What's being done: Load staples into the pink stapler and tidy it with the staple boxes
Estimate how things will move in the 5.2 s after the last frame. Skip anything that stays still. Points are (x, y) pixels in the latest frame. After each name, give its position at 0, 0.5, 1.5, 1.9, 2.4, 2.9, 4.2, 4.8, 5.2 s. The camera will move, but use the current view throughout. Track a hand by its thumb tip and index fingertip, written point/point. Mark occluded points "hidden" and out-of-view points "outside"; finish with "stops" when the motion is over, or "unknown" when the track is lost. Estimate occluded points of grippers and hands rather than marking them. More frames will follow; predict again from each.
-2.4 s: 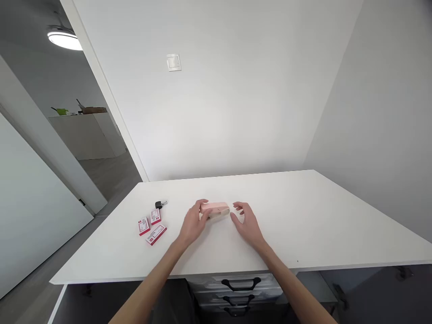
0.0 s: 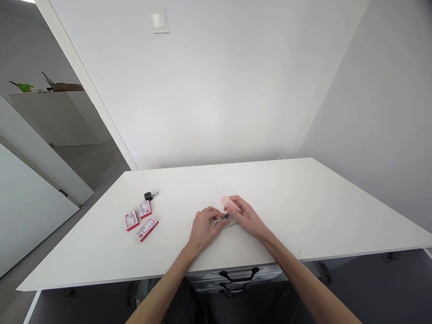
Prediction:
red and white staple box: (146, 229) (146, 229) (146, 229) (146, 229) (146, 229) (146, 229) (146, 229) (156, 233) (201, 241)
left hand: (228, 220)/(226, 220) (232, 220)/(229, 217) (234, 225)/(231, 224) (235, 225)/(231, 215) (234, 225)/(232, 222) (234, 226)/(229, 218) (193, 225)/(191, 219) (155, 240)/(148, 230) (197, 249)/(191, 231)
right hand: (228, 207)/(225, 206) (232, 204)/(226, 202) (232, 204)/(225, 207) (233, 203)/(227, 207) (236, 201)/(227, 203) (238, 202)/(230, 206) (259, 190)/(246, 194) (260, 201)/(260, 203) (248, 231)/(246, 240)

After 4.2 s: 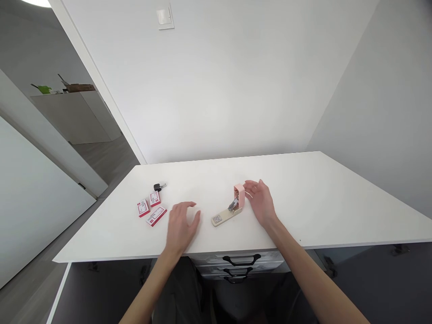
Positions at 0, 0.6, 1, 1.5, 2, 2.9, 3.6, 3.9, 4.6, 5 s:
red and white staple box: (157, 215) (165, 218) (205, 225) (219, 226) (220, 227) (230, 224) (231, 222) (230, 221) (231, 225) (232, 226)
left hand: (198, 212)/(196, 206) (165, 223)/(158, 215) (201, 231)/(196, 216) (216, 234)/(211, 217) (219, 235)/(213, 219) (218, 234)/(217, 222) (212, 227)/(214, 216) (211, 226)/(210, 214) (214, 226)/(215, 228) (213, 227)/(216, 231)
right hand: (260, 180)/(248, 184) (262, 191)/(262, 192) (248, 217)/(246, 225) (238, 231)/(233, 227) (235, 234)/(228, 231) (238, 232)/(233, 218) (237, 229)/(234, 217) (237, 230)/(235, 218) stops

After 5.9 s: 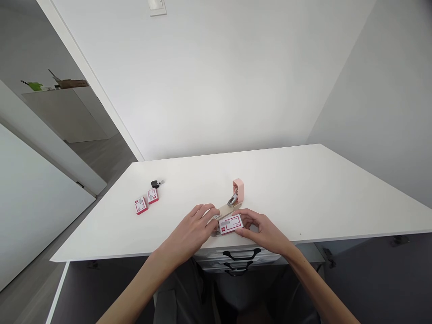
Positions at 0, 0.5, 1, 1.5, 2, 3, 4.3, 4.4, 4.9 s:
red and white staple box: (230, 224) (232, 220) (235, 219) (235, 218) (235, 219) (222, 212) (156, 205) stops
metal staple strip: hidden (205, 218) (216, 216) (220, 217) (223, 218) (217, 216) (205, 210) (209, 209) (212, 201)
left hand: (206, 223)/(218, 231) (202, 220)/(203, 224) (214, 219)/(217, 223) (219, 219)/(220, 224) (222, 221)/(223, 226) (219, 219)/(219, 225) (204, 211)/(203, 208) (208, 210)/(209, 203) (211, 198)/(217, 197)
right hand: (237, 229)/(232, 217) (239, 226)/(234, 213) (241, 225)/(236, 212) (242, 224)/(238, 212) (241, 227)/(236, 211) (241, 222)/(237, 198) (240, 222)/(234, 213) stops

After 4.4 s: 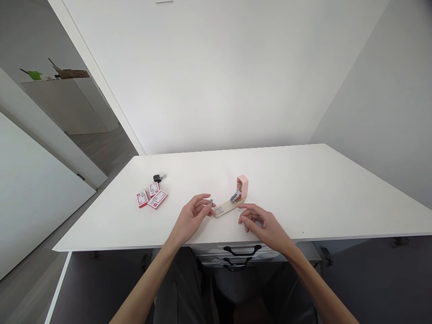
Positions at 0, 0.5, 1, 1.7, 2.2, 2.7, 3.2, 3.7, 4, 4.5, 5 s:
metal staple strip: (212, 203) (215, 195) (217, 192) (232, 195) (236, 194) (234, 202) (221, 206) (224, 205) (223, 204) (225, 205) hidden
left hand: (212, 204)/(212, 197) (215, 193)/(220, 193) (218, 189)/(221, 188) (231, 195)/(232, 193) (233, 195)/(234, 192) (235, 204)/(237, 201) (221, 207)/(223, 205) (223, 206)/(225, 204) (222, 204)/(224, 201) (227, 205)/(229, 202) (228, 208)/(230, 203)
right hand: (244, 216)/(237, 209) (244, 216)/(238, 210) (245, 215)/(238, 210) (250, 207)/(245, 199) (247, 206)/(250, 187) (243, 199)/(240, 183) (239, 207)/(236, 198) (235, 208)/(233, 203) stops

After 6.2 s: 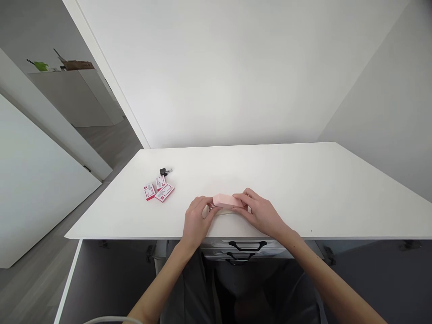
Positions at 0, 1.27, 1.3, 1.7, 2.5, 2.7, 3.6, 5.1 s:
pink stapler: (227, 202) (219, 204) (219, 204) (220, 202) (225, 201) (226, 201) (233, 196) (240, 185)
red and white staple box: (165, 193) (165, 193) (165, 193) (165, 193) (162, 192) (163, 192) (213, 202) (239, 194)
left hand: (219, 207)/(217, 204) (208, 217)/(210, 196) (208, 217)/(209, 196) (203, 214)/(197, 191) (165, 196)/(152, 185) (166, 196)/(155, 183) (218, 215)/(213, 191) (207, 196)/(203, 182)
right hand: (234, 206)/(233, 202) (227, 209)/(222, 196) (227, 209)/(222, 196) (227, 210)/(227, 198) (231, 210)/(229, 199) (231, 211)/(229, 199) (231, 207)/(235, 188) (251, 191)/(252, 187)

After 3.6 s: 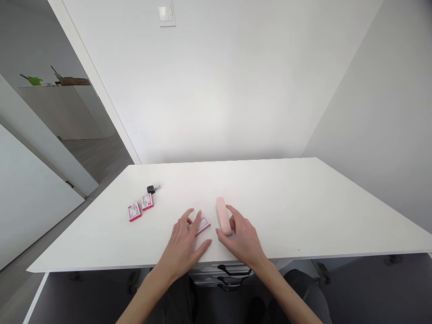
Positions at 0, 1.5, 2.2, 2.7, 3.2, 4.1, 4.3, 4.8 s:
pink stapler: (223, 216) (230, 204) stops
red and white staple box: (201, 225) (223, 219) stops
red and white staple box: (134, 212) (134, 212) (167, 218) (220, 210) stops
left hand: (207, 239)/(203, 212) (196, 217)/(192, 202) (171, 226)/(162, 206) (224, 221)/(219, 199) (220, 224)/(211, 196) (216, 225)/(213, 201) (192, 211)/(192, 199) (159, 202)/(144, 192)
right hand: (221, 229)/(225, 208) (240, 211)/(242, 206) (240, 212)/(241, 207) stops

